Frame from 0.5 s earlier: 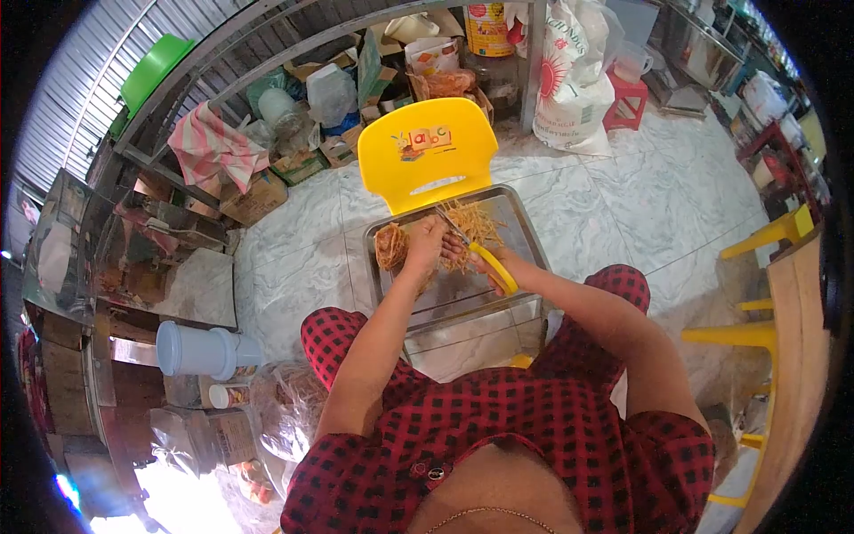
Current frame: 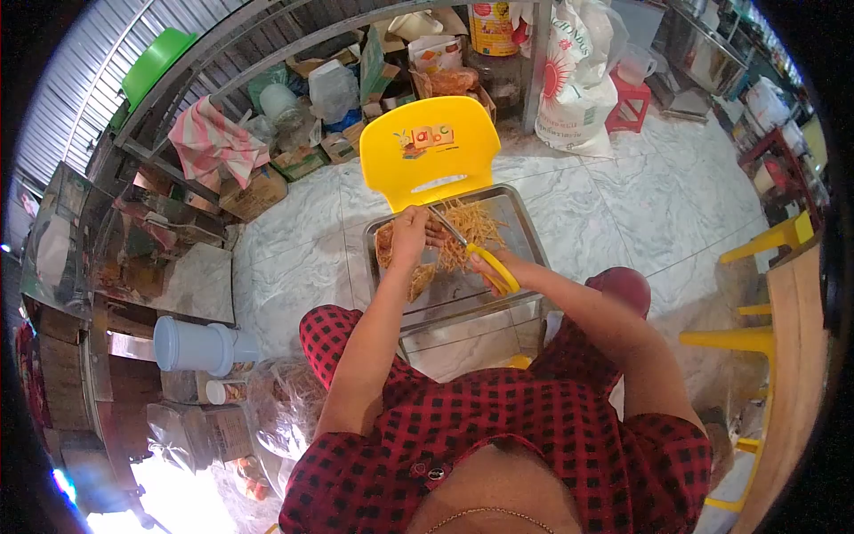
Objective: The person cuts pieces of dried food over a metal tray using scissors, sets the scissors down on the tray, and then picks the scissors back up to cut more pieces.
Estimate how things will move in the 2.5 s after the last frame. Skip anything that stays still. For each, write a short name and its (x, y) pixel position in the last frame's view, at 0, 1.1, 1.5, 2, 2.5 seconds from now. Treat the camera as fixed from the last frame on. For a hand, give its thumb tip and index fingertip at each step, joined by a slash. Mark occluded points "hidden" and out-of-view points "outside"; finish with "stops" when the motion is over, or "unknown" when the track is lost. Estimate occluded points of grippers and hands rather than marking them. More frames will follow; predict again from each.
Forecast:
piece of dried food: (435, 235) (437, 235) (443, 240) (447, 242) (451, 244)
left hand: (424, 209)/(429, 215) (427, 212)/(432, 216) (435, 216)/(439, 221) (436, 217)/(440, 223) (444, 223)/(447, 224)

